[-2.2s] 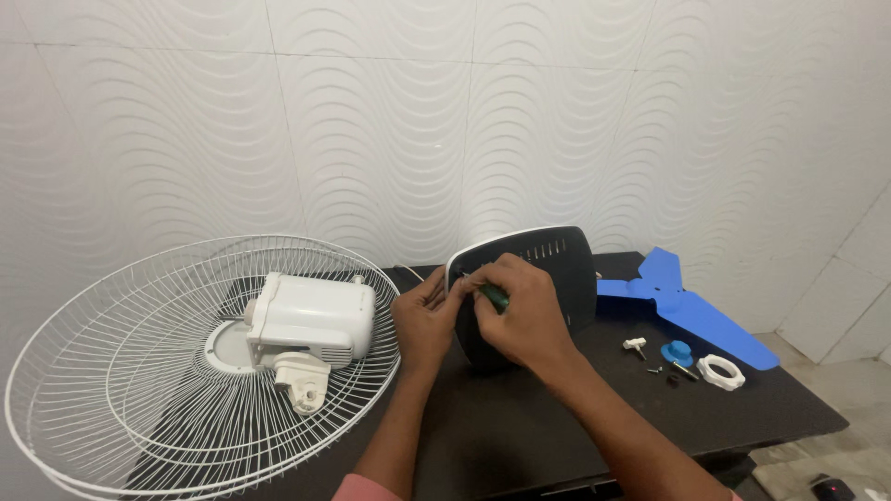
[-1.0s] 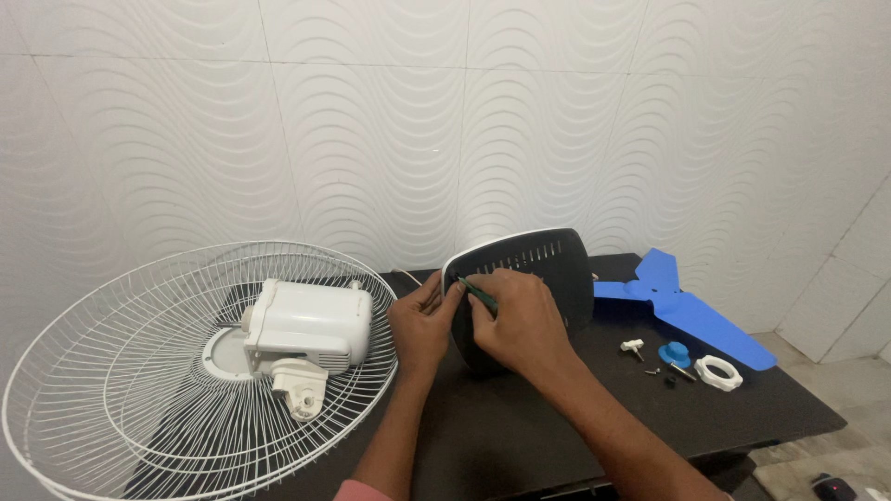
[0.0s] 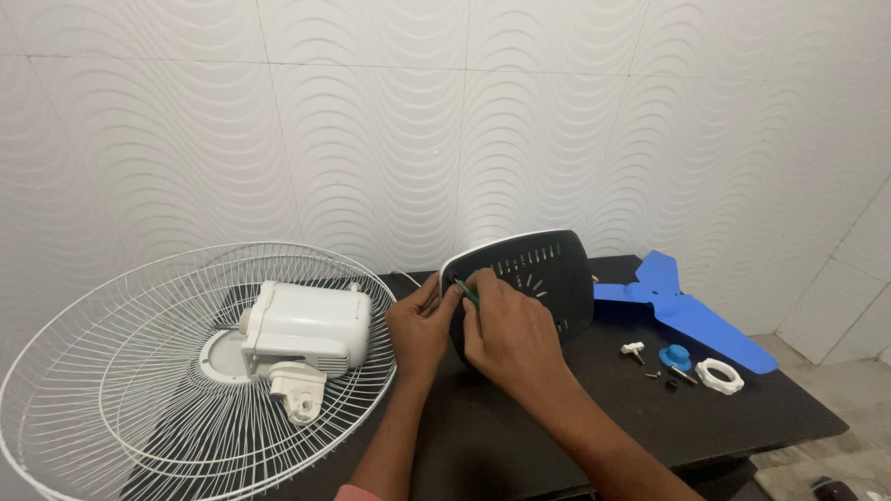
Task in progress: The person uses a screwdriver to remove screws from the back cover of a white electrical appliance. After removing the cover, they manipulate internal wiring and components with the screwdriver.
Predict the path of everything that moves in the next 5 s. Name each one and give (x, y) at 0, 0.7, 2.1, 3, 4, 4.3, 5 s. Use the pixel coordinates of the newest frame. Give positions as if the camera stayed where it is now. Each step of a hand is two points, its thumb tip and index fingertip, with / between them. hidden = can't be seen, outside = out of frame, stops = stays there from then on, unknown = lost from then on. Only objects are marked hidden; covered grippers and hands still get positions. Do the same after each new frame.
green-handled screwdriver: (472, 295) (474, 294) (476, 291) (475, 290) (503, 283) (501, 265) (512, 294)
right hand: (465, 303)/(476, 296) (475, 302)/(480, 295) (479, 285)/(494, 308) (476, 290)/(488, 311) (484, 275)/(485, 271) (493, 257)/(491, 267) (520, 290)/(510, 291)

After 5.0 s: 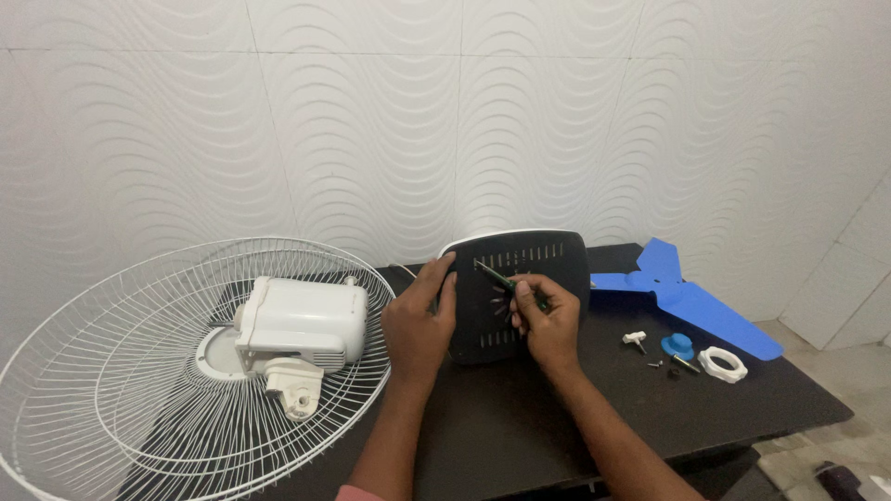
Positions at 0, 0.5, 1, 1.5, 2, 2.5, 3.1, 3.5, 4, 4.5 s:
green-handled screwdriver: (510, 285) (500, 287) (495, 292) (500, 288) (586, 284) (675, 340) (678, 348) (579, 312) (500, 287) (506, 286)
left hand: (454, 274)/(449, 253) (447, 258)/(428, 264) (441, 252)/(423, 269) (430, 271)/(431, 273) (567, 348)/(556, 324) (645, 362)/(640, 339) (630, 352)/(626, 323) (458, 272)/(426, 244) (453, 268)/(446, 241) (461, 268)/(452, 243)
right hand: (518, 282)/(507, 282) (511, 290)/(504, 290) (505, 292)/(501, 297) (509, 291)/(505, 293) (599, 291)/(585, 299) (678, 337)/(673, 344) (679, 345)/(674, 339) (576, 313)/(564, 307) (492, 284)/(482, 276) (496, 280)/(490, 275)

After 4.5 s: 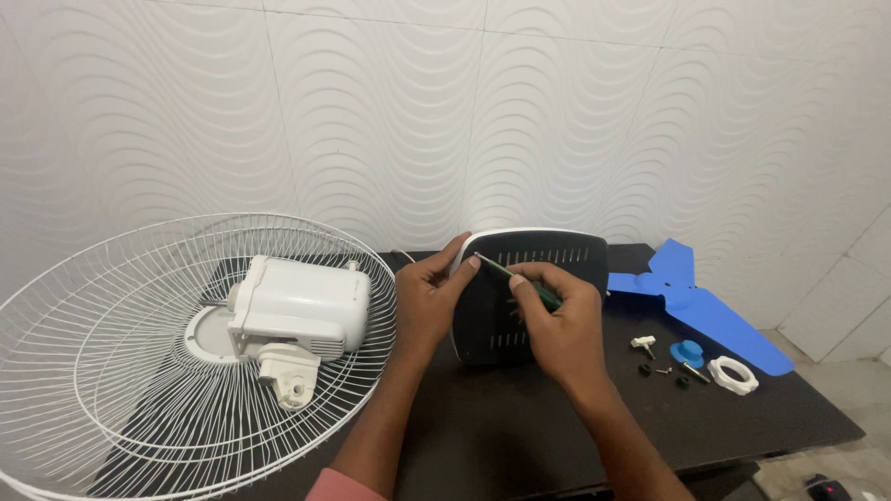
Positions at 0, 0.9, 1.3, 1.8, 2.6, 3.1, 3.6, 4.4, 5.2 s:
green-handled screwdriver: (523, 283) (501, 275) (511, 284) (509, 283) (502, 284) (503, 280) (507, 282) (506, 295) (514, 277)
left hand: (476, 261)/(468, 234) (476, 262)/(467, 235) (474, 263)/(463, 230) (475, 264)/(474, 243) (476, 266)/(472, 241) (473, 264)/(470, 241) (475, 266)/(471, 242) (475, 270)/(459, 234) (487, 272)/(480, 253)
right hand: (514, 276)/(507, 270) (507, 268)/(519, 311) (507, 286)/(515, 284) (498, 283)/(512, 283) (495, 288)/(504, 276) (502, 284)/(510, 285) (497, 279)/(519, 266) (499, 296)/(495, 280) (520, 285)/(514, 273)

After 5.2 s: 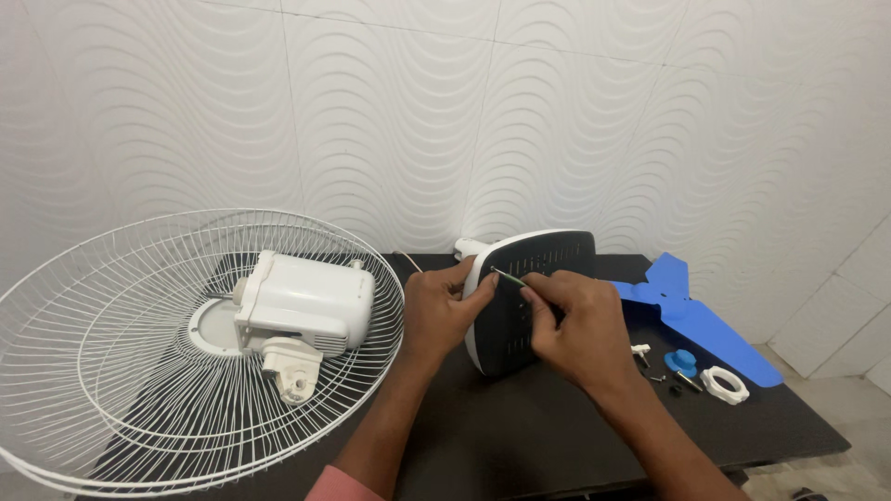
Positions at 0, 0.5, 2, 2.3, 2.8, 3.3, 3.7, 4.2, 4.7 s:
green-handled screwdriver: (522, 284) (529, 286) (517, 279) (526, 282) (529, 291) (512, 277) (524, 283) (518, 280) (535, 267)
black vented cover: (533, 299) (528, 297) (521, 292) stops
white fan base housing: (521, 292) (511, 289) (504, 285) stops
left hand: (495, 277)/(488, 259) (499, 277)/(485, 255) (496, 280)/(478, 263) (495, 283)/(476, 262) (493, 282)/(477, 263) (490, 280)/(470, 260) (491, 280)/(472, 260) (492, 280)/(475, 264) (492, 282)/(471, 258)
right hand: (528, 292)/(522, 279) (536, 269)/(547, 315) (540, 297)/(518, 267) (516, 283)/(518, 282) (523, 278)/(519, 304) (513, 288)/(508, 270) (527, 288)/(500, 275) (515, 281)/(516, 289) (499, 274)/(507, 285)

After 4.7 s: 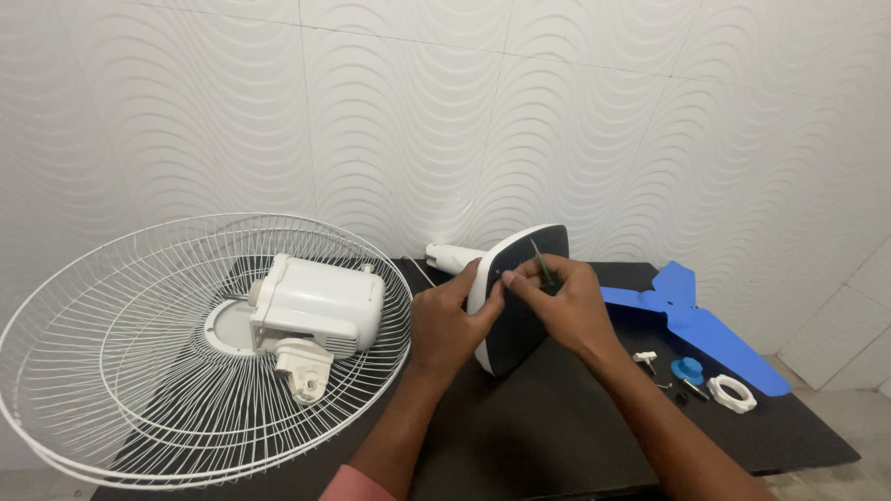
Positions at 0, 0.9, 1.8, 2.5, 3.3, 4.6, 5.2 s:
green-handled screwdriver: (544, 271) (532, 261) (582, 314) (708, 390) (720, 402) (586, 304) (590, 309)
black vented cover: (525, 298) (528, 300) (527, 297) (517, 299) (517, 299) (499, 308) (502, 310)
small metal screw: (500, 273) (504, 277) (550, 311) (688, 386) hidden (682, 396) (682, 396)
left hand: (502, 286)/(482, 261) (501, 294)/(490, 261) (492, 282)/(473, 249) (651, 398)/(645, 383) (676, 391)/(683, 387) (466, 286)/(451, 247) (477, 284)/(452, 248)
right hand: (509, 277)/(517, 289) (506, 270)/(506, 284) (557, 322)/(564, 319) (688, 401)/(694, 399) (693, 404)/(690, 395) (581, 291)/(571, 280) (571, 289)/(584, 287)

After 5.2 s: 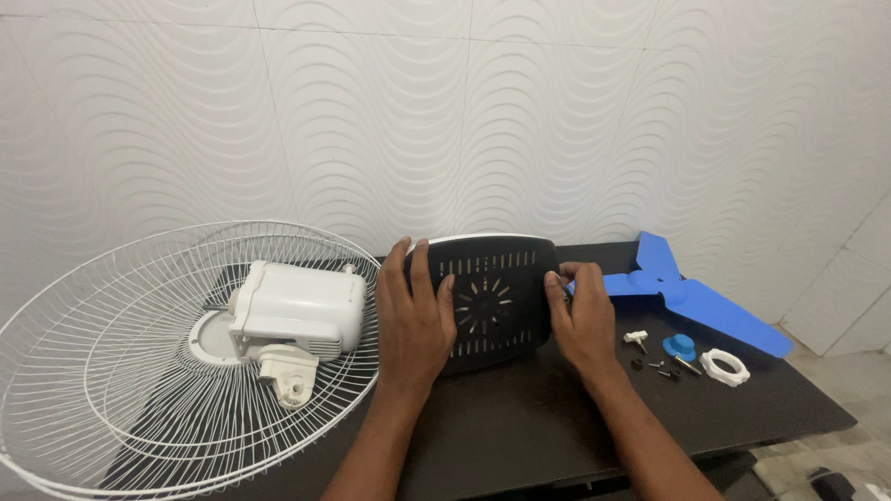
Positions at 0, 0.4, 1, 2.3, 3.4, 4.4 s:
green-handled screwdriver: (568, 292) (575, 306) (543, 303) (523, 291) (615, 296) (265, 416)
black vented cover: (483, 301) (483, 305) (485, 305) (484, 304) (516, 341) (128, 380)
left hand: (449, 278)/(420, 243) (446, 280)/(417, 245) (452, 281)/(418, 244) (455, 285)/(419, 243) (457, 310)/(446, 290) (47, 354)/(64, 278)
right hand: (547, 274)/(561, 271) (552, 280)/(565, 273) (535, 300)/(545, 288) (514, 286)/(534, 308) (608, 296)/(598, 322) (254, 428)/(243, 408)

